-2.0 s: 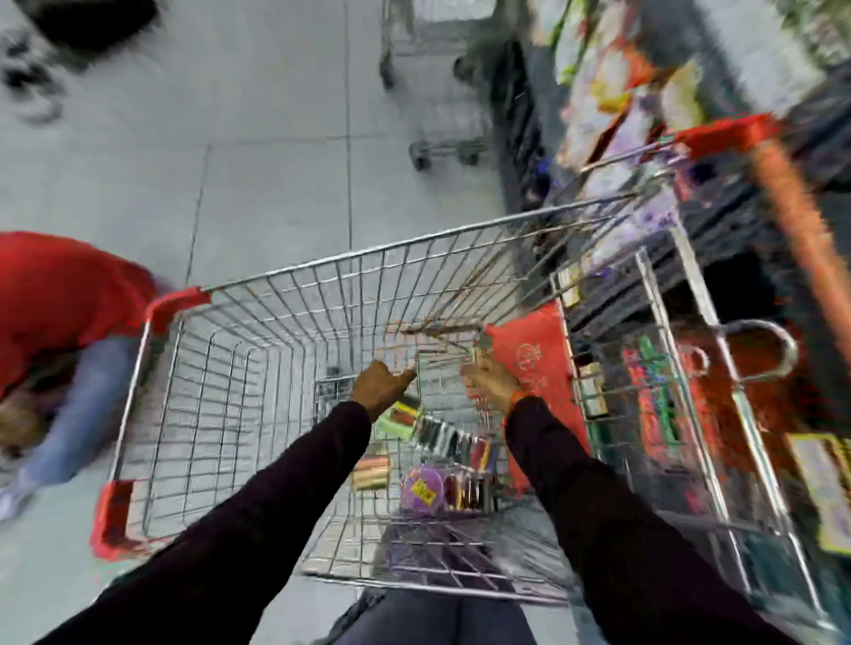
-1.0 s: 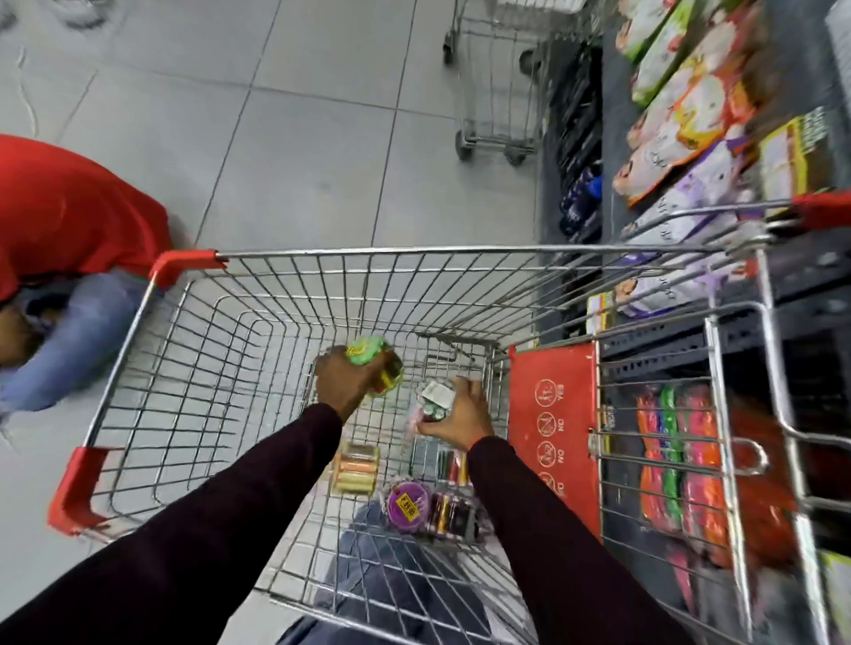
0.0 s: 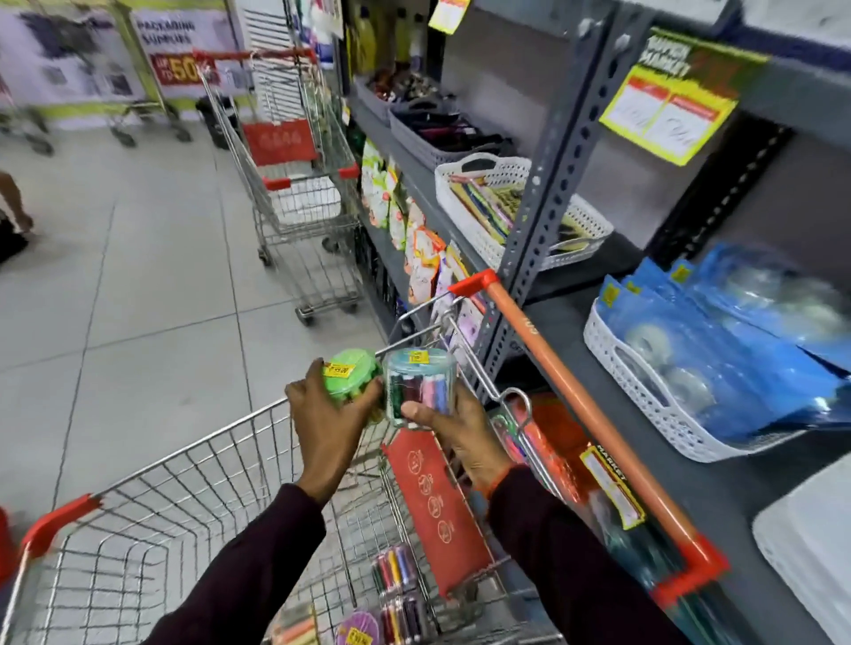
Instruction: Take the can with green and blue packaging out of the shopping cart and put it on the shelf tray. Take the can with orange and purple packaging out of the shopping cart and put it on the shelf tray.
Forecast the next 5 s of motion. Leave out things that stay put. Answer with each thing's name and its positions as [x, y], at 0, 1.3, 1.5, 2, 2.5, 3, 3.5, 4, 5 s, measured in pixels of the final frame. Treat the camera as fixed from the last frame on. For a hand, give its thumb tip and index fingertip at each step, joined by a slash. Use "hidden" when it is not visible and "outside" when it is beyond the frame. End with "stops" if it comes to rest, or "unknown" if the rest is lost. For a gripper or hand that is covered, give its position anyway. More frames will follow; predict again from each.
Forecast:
green-lidded can: [351, 379] outside outside outside stops
blue-lidded can: [419, 386] outside outside outside hidden hidden hidden hidden hidden
orange-lidded can: [295, 628] [295, 628] [295, 628] [295, 628] [295, 628] [295, 628] [305, 614] [277, 527] outside
purple-lidded can: [394, 568] [394, 568] [394, 568] [394, 568] [394, 568] [394, 568] [382, 570] [344, 505] outside
left hand: [375, 379]/[323, 352] outside outside outside [433, 412]/[425, 393] [301, 559]/[282, 590] [311, 588]/[309, 615] [306, 533]/[252, 526] outside/[840, 362]
right hand: [403, 412]/[412, 376] outside outside outside [460, 421]/[462, 396] [365, 533]/[378, 526] [364, 571]/[395, 543] [333, 532]/[357, 486] outside

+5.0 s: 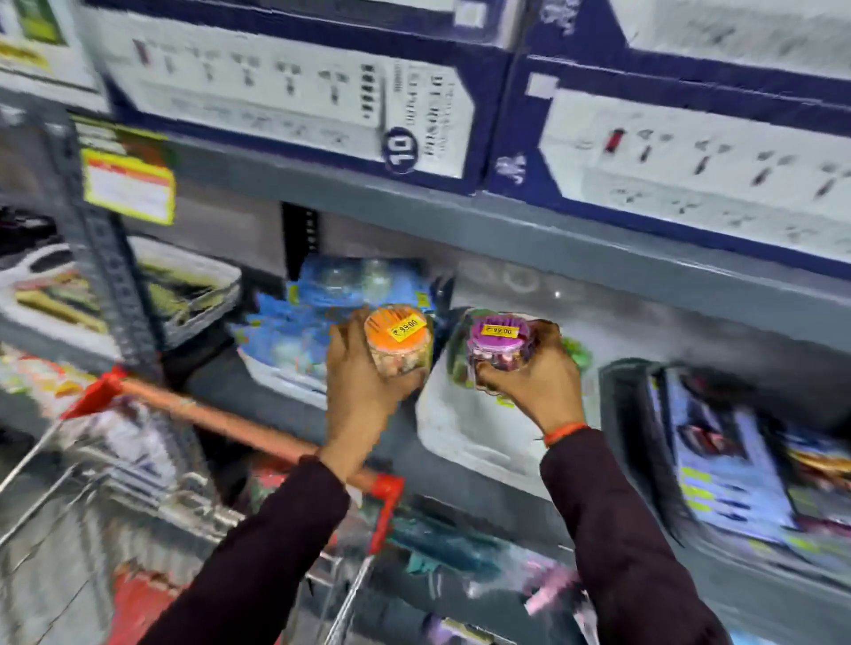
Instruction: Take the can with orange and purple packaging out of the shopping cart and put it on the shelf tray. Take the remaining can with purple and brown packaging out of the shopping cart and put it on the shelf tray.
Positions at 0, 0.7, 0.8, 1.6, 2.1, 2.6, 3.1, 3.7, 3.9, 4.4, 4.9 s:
orange-lidded can: [398, 339] [478, 380] [476, 383] [456, 389] stops
purple-lidded can: [499, 346] [569, 388] stops
purple-lidded can: outside outside outside outside outside outside outside outside outside [70, 562] [459, 373]
purple-lidded can with brown contents: outside outside outside outside outside outside outside outside outside [183, 482] [526, 370]
left hand: [425, 377]/[368, 314] [479, 401]/[460, 364] [477, 399]/[456, 367] [320, 433]/[306, 401] outside outside outside outside outside [89, 588]/[31, 537] [482, 403]/[455, 355]
right hand: [477, 364]/[518, 329] [550, 402]/[584, 375] [551, 399]/[580, 374] [339, 376]/[348, 354] [66, 613]/[65, 603] outside outside outside outside [158, 528]/[177, 448] [514, 398]/[525, 367]

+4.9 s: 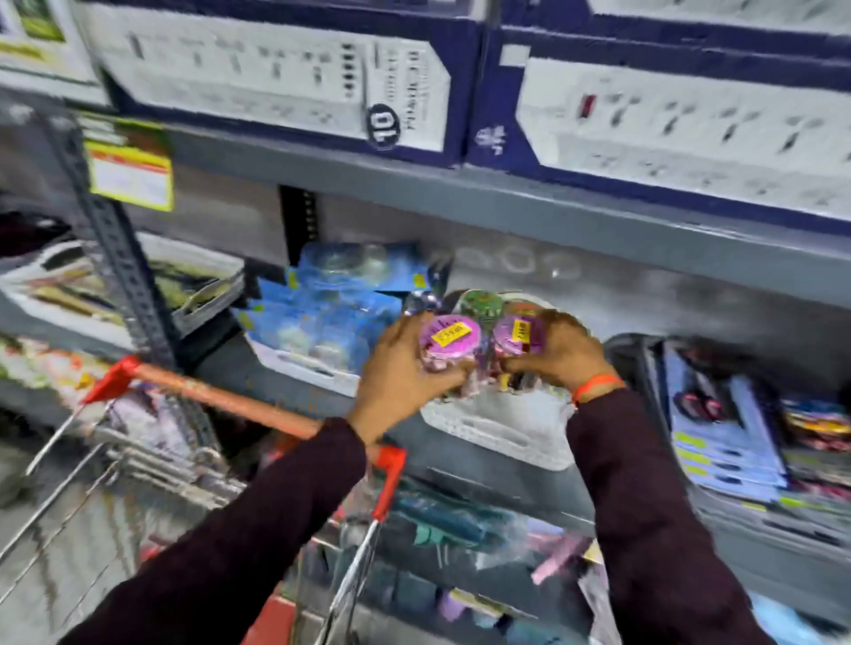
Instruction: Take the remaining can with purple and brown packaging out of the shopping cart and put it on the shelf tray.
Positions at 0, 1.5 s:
purple-lidded can: [451, 347] [511, 381]
purple-lidded can with brown contents: [517, 343] [555, 387]
left hand: [472, 373]/[446, 329] [501, 396]/[493, 348]
right hand: [504, 367]/[515, 339] [566, 410]/[571, 372]

